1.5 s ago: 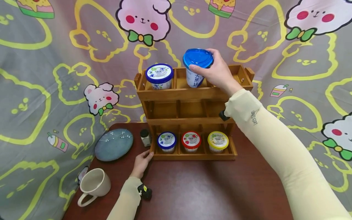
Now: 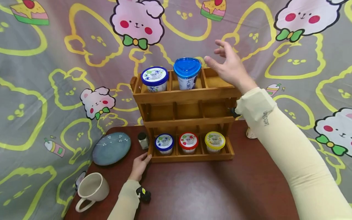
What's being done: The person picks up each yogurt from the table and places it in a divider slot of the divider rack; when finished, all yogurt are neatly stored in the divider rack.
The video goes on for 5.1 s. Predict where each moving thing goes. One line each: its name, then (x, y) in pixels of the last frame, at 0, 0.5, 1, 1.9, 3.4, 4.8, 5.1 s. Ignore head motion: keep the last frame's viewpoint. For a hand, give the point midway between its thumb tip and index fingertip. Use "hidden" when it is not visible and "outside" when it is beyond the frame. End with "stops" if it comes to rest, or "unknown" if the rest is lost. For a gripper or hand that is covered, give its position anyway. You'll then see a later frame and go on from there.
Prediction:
tall yogurt cup with yellow lid: (251, 133) (251, 133) (251, 133) (254, 123) (270, 126) (226, 71) (226, 70)
right hand: (211, 48) (270, 59) (269, 104) (257, 121) (276, 119) (226, 64) (225, 63)

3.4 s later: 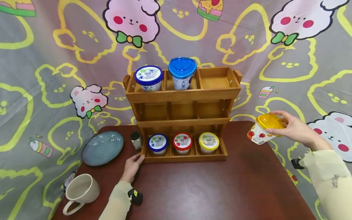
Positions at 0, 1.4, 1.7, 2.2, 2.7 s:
tall yogurt cup with yellow lid: (265, 128) (222, 72) (222, 72) (218, 71) (218, 72)
right hand: (269, 121) (222, 65) (221, 64) (220, 65) (221, 58)

